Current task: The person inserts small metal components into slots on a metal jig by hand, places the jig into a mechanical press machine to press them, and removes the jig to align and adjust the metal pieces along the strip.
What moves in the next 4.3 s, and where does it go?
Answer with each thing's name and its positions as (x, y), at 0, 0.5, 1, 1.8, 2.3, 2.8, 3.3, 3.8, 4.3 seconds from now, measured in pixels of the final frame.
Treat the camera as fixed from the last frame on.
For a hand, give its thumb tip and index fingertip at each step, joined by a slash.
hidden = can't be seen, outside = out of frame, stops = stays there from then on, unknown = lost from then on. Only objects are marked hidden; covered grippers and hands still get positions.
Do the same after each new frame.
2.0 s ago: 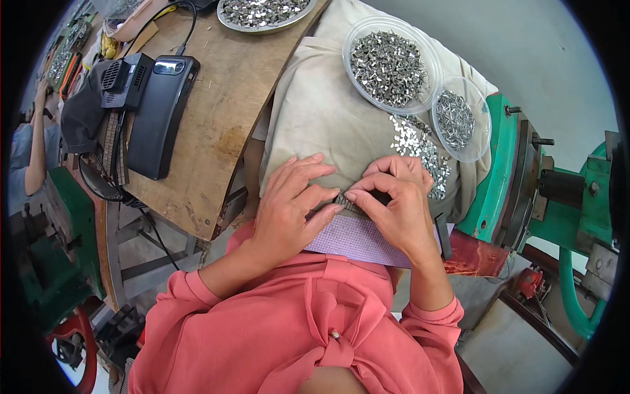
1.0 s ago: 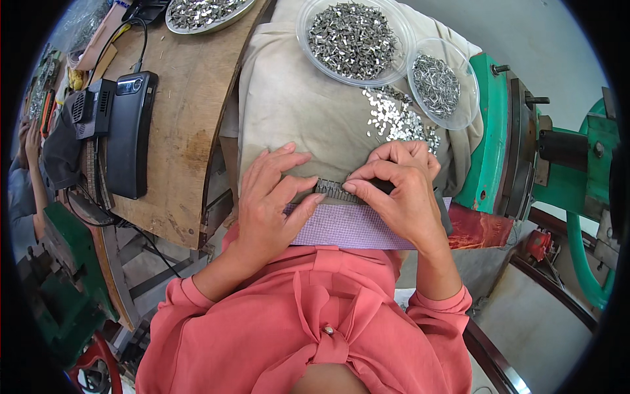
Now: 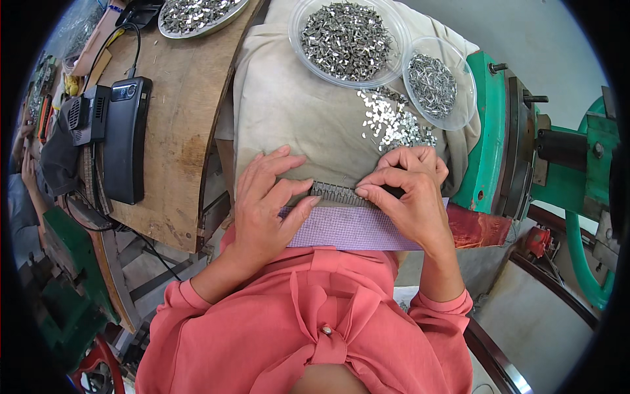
right hand: (362, 196)/(367, 186) (370, 201)/(372, 191) (373, 201)/(377, 193) (383, 201)/(387, 195) (396, 196)/(400, 189) (385, 204)/(387, 198) (418, 169)/(423, 164) (398, 207)/(404, 198) (377, 214)/(382, 208)

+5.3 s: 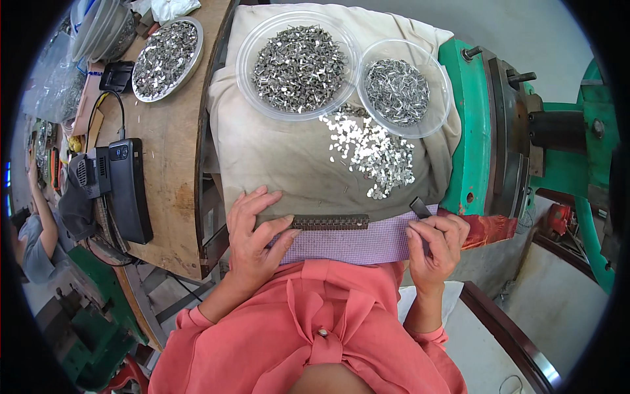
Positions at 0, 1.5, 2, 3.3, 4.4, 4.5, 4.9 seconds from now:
left hand: (292, 236)/(285, 222) (299, 232)/(291, 217) (302, 234)/(294, 218) (302, 233)/(294, 216) (288, 229)/(286, 213) (288, 229)/(286, 213) (296, 228)/(294, 211)
right hand: (406, 230)/(412, 225) (337, 231)/(335, 224) (353, 199)/(353, 193) (338, 230)/(336, 225) (417, 236)/(427, 226) (408, 235)/(416, 226) (424, 233)/(437, 218)

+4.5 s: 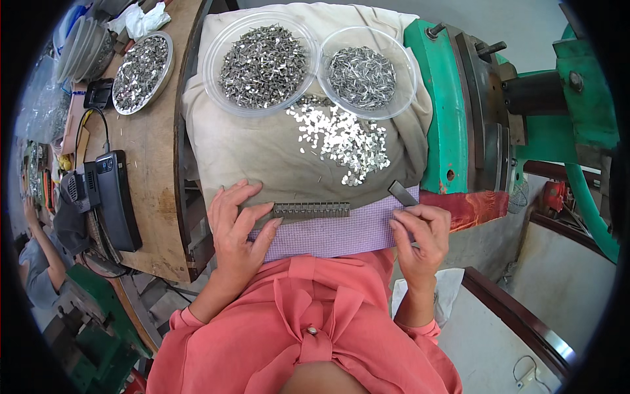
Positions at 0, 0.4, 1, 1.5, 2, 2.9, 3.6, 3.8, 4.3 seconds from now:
slotted metal jig: (311, 210) (318, 210) (316, 209) (313, 204) (319, 206) (317, 208) (318, 210) (317, 211) (319, 223)
flat dark metal bar: (408, 202) (410, 202) (338, 213) (299, 214) (310, 214) (311, 211) (310, 212) (309, 213) (314, 225)
left hand: (271, 225)/(266, 210) (278, 224)/(274, 207) (260, 212)/(257, 208) (281, 215)/(271, 211) (279, 220)/(270, 218) (278, 219)/(271, 210) (283, 224)/(274, 215) (281, 227)/(273, 215) (281, 239)/(282, 220)
right hand: (393, 222)/(399, 211) (411, 219)/(422, 201) (356, 224)/(361, 208) (333, 223)/(334, 203) (347, 224)/(357, 200) (347, 228)/(358, 204) (348, 226)/(357, 207) (348, 224)/(357, 208) (346, 240)/(354, 224)

